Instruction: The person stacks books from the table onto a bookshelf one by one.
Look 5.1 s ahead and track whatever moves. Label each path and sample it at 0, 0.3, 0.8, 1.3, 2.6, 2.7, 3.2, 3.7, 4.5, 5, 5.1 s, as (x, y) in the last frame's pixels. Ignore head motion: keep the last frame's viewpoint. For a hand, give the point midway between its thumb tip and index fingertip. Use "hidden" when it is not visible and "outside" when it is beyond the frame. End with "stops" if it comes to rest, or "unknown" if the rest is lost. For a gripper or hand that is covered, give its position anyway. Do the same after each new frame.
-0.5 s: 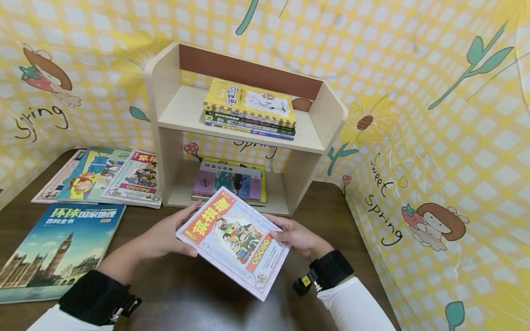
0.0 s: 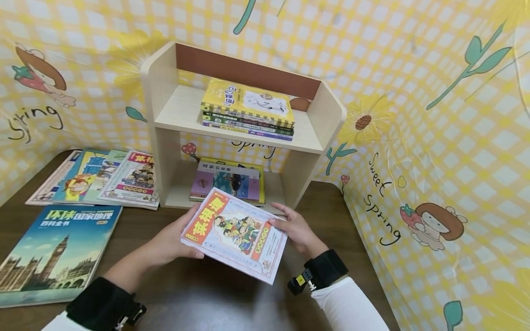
lavender book with red title banner: (236, 234) (239, 229) (232, 208) (226, 202) (224, 192) (224, 190) (225, 184) (226, 182) stops
left hand: (198, 223) (201, 222) (196, 211) (194, 204) (199, 195) (200, 194) (201, 189) (202, 186) (205, 182) (200, 183) (199, 183)
right hand: (262, 211) (275, 202) (261, 209) (249, 213) (244, 205) (244, 203) (244, 198) (245, 195) stops

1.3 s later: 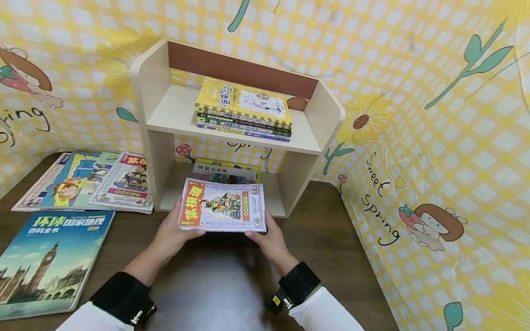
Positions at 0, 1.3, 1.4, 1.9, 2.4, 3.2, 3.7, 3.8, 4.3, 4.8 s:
lavender book with red title banner: (223, 205) (219, 190) (219, 188) (221, 181) (222, 178) stops
left hand: (190, 208) (195, 198) (195, 197) (197, 191) (198, 189) (200, 184) (196, 185) (195, 186) (175, 213) (120, 209)
right hand: (246, 216) (241, 207) (241, 205) (241, 200) (242, 196) (242, 193) (242, 194) (242, 193) (241, 209) (239, 245)

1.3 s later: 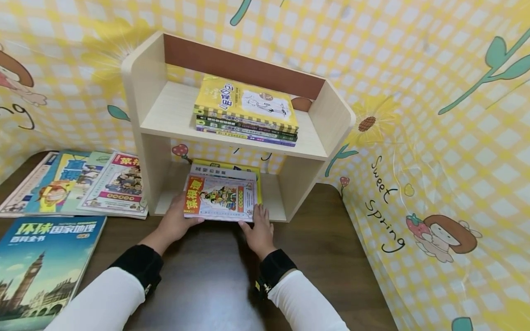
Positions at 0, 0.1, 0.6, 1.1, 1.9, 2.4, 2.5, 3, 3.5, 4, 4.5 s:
lavender book with red title banner: (219, 198) (219, 196) (221, 188) (222, 185) stops
left hand: (192, 203) (193, 201) (195, 195) (196, 192) (198, 187) (193, 188) (192, 189) (171, 218) (111, 215) (98, 195) (94, 197)
right hand: (241, 212) (241, 210) (241, 204) (242, 200) (242, 197) (241, 197) (242, 197) (241, 214) (239, 253) (235, 279) (238, 276)

